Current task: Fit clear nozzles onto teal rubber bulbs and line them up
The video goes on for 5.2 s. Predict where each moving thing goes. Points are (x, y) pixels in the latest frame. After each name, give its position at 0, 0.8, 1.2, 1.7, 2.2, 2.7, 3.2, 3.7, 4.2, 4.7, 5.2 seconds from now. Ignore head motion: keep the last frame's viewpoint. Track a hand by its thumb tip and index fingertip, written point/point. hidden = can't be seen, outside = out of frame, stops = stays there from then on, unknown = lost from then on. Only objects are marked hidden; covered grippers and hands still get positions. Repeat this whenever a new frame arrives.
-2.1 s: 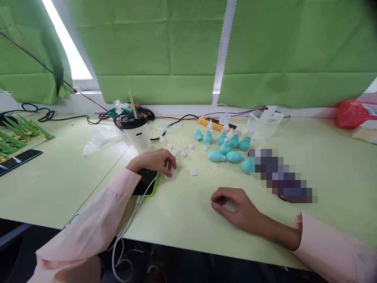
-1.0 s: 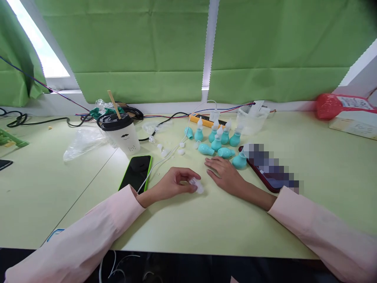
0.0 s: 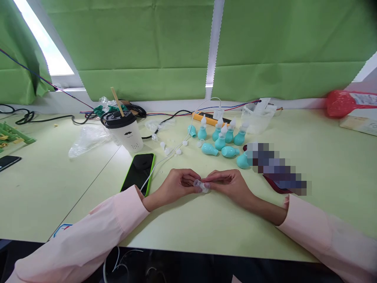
teal rubber bulb: (209, 149) (209, 149) (209, 149) (209, 149) (209, 149) (209, 149) (209, 149) (209, 149) (209, 149) (210, 163) (215, 175)
clear plastic nozzle: (200, 186) (200, 187) (202, 187) (203, 189) (202, 183) (202, 187) (202, 188) (202, 186) (197, 178) (197, 175) (196, 170)
left hand: (203, 192)/(201, 182) (203, 193)/(203, 186) (204, 193)/(204, 186) (205, 196)/(203, 189) (206, 197)/(206, 176) (204, 191)/(205, 184) (204, 193)/(206, 185) (202, 191)/(206, 183) (200, 185)/(202, 175) (200, 182)/(200, 171) (193, 171)/(196, 164)
right hand: (206, 187)/(203, 181) (205, 189)/(202, 186) (206, 193)/(203, 181) (206, 195)/(199, 185) (207, 194)/(200, 185) (205, 196)/(199, 187) (205, 198)/(200, 191) (205, 189)/(199, 186) (208, 171)/(202, 158) (209, 168)/(206, 153) (216, 182)/(222, 169)

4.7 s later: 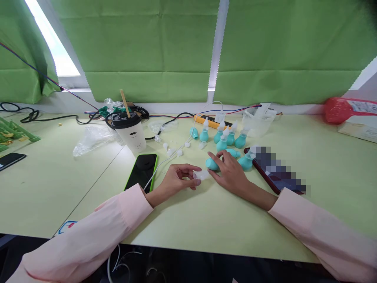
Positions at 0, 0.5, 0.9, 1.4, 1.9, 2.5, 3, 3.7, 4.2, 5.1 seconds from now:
teal rubber bulb: (212, 164) (217, 174) (220, 177) (220, 183) (219, 182) (220, 182) (221, 184) (221, 181) (226, 174) (226, 183)
clear plastic nozzle: (200, 175) (199, 170) (201, 174) (201, 179) (201, 179) (202, 182) (205, 186) (201, 180) (210, 168) (209, 179)
left hand: (203, 182)/(202, 172) (196, 171)/(198, 165) (198, 175)/(202, 173) (199, 180)/(205, 177) (199, 184)/(204, 177) (200, 187)/(207, 179) (198, 192)/(211, 184) (200, 186)/(207, 178) (194, 178)/(197, 168) (199, 177)/(203, 171)
right hand: (211, 169)/(208, 155) (218, 182)/(224, 170) (222, 189)/(222, 175) (222, 195)/(225, 188) (221, 189)/(226, 180) (220, 174)/(221, 181) (219, 173)/(215, 186) (220, 170)/(211, 178) (221, 176)/(218, 173) (213, 186)/(211, 185)

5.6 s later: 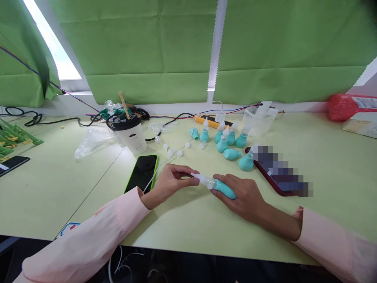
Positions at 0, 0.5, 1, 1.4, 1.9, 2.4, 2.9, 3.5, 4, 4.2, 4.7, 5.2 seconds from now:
teal rubber bulb: (225, 189) (226, 192) (226, 194) (226, 193) (226, 197) (223, 193) (223, 192) (207, 151) stops
clear plastic nozzle: (210, 183) (211, 187) (210, 190) (210, 191) (210, 192) (207, 189) (206, 185) (207, 140) (209, 143) stops
white pointed nozzle tip: (200, 178) (201, 182) (200, 187) (200, 188) (201, 189) (198, 185) (197, 179) (206, 134) (210, 137) stops
small white valve insert: hidden hidden hidden hidden hidden hidden hidden hidden hidden hidden (173, 157) (192, 142)
left hand: (200, 182)/(200, 176) (201, 188)/(204, 182) (199, 192)/(207, 186) (200, 194)/(208, 188) (201, 195)/(210, 187) (199, 188)/(206, 181) (199, 190)/(204, 179) (210, 140)/(208, 141) (189, 139)/(193, 139) (185, 153)/(185, 150) (176, 152)/(179, 153) (194, 146)/(196, 145)
right hand: (214, 190)/(213, 179) (214, 195)/(211, 191) (214, 197)/(211, 196) (213, 197)/(213, 200) (213, 199)/(214, 203) (210, 198)/(210, 197) (210, 196)/(208, 193) (212, 189)/(210, 178) stops

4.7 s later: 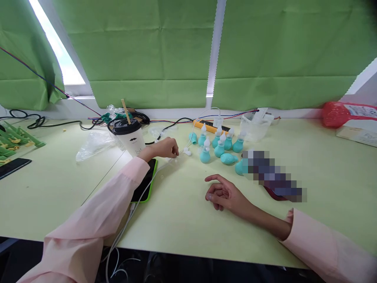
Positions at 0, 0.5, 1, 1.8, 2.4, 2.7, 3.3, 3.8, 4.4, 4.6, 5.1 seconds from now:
clear plastic nozzle: hidden hidden (200, 149) (208, 186) (213, 186) (211, 191) (211, 191) (212, 194) (208, 195) (208, 194) (207, 198)
small white valve insert: (172, 160) (190, 147) hidden hidden (202, 181) (207, 188) (210, 188) (209, 189) (212, 192) (212, 191) (212, 195)
left hand: (174, 156)/(178, 157) (193, 150)/(194, 150) (199, 149)/(201, 151) (206, 189)/(207, 183) (204, 184)/(205, 176) (206, 187)/(208, 185) (208, 188)/(213, 188) (208, 195)/(212, 187) (210, 203)/(213, 191) (209, 201)/(213, 188) (209, 204)/(211, 193)
right hand: (208, 196)/(207, 184) (207, 195)/(207, 184) (207, 196)/(207, 184) (212, 186)/(208, 175) (213, 191)/(214, 180) (211, 197)/(212, 188) (210, 201)/(214, 190) (210, 203)/(212, 190) (210, 202)/(213, 189) (211, 202)/(215, 191) (210, 206)/(216, 195)

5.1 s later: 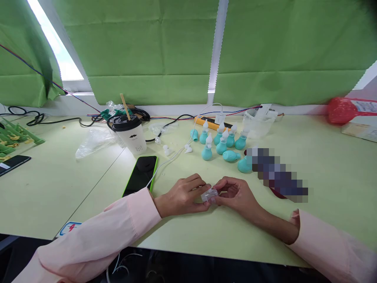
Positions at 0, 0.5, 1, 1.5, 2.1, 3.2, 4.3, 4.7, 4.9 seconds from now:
teal rubber bulb: (207, 154) (207, 154) (207, 154) (207, 154) (196, 174) (196, 187) (197, 189) (199, 193) (199, 194)
clear plastic nozzle: (209, 196) (210, 194) (213, 196) (218, 192) (220, 180) (215, 189) (216, 191) (218, 192) (218, 189)
small white valve insert: (214, 193) (214, 192) (209, 197) (213, 191) (215, 179) hidden hidden hidden hidden
left hand: (211, 202)/(214, 191) (212, 201)/(215, 192) (220, 158)/(232, 158) (231, 166)/(226, 161) (195, 178)/(199, 167) (207, 196)/(209, 186) (210, 198)/(210, 193) (208, 205)/(210, 199) (208, 211)/(211, 197)
right hand: (212, 204)/(218, 193) (212, 203)/(214, 188) (210, 200)/(211, 194) (215, 195)/(216, 187) (220, 184)/(222, 177) (218, 195)/(216, 191) (216, 199)/(216, 191) (217, 196)/(214, 188) (217, 194)/(215, 186)

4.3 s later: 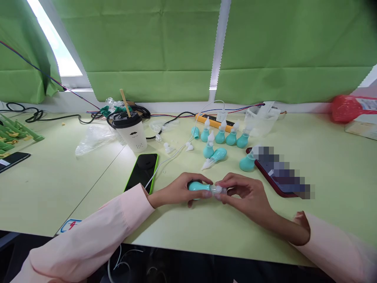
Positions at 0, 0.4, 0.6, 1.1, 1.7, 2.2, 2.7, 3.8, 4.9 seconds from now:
teal rubber bulb: (199, 187) (201, 192) (202, 193) (200, 191) (201, 194) (202, 195) (202, 197) (202, 203) (209, 188)
clear plastic nozzle: (218, 189) (220, 191) (220, 187) (219, 189) (219, 193) (217, 194) (217, 195) (219, 205) (222, 174)
left hand: (212, 197)/(212, 191) (211, 203)/(212, 198) (210, 209)/(213, 195) (214, 204)/(210, 200) (212, 204)/(209, 199) (212, 204)/(208, 199) (213, 204)/(205, 196) (217, 221)/(203, 217) (211, 208)/(218, 170)
right hand: (218, 198)/(218, 189) (219, 195)/(216, 186) (220, 192)/(218, 184) (216, 191)/(231, 199) (217, 199)/(227, 202) (216, 193)/(232, 205) (213, 185)/(229, 201) (215, 205)/(232, 212) (215, 188)/(216, 177)

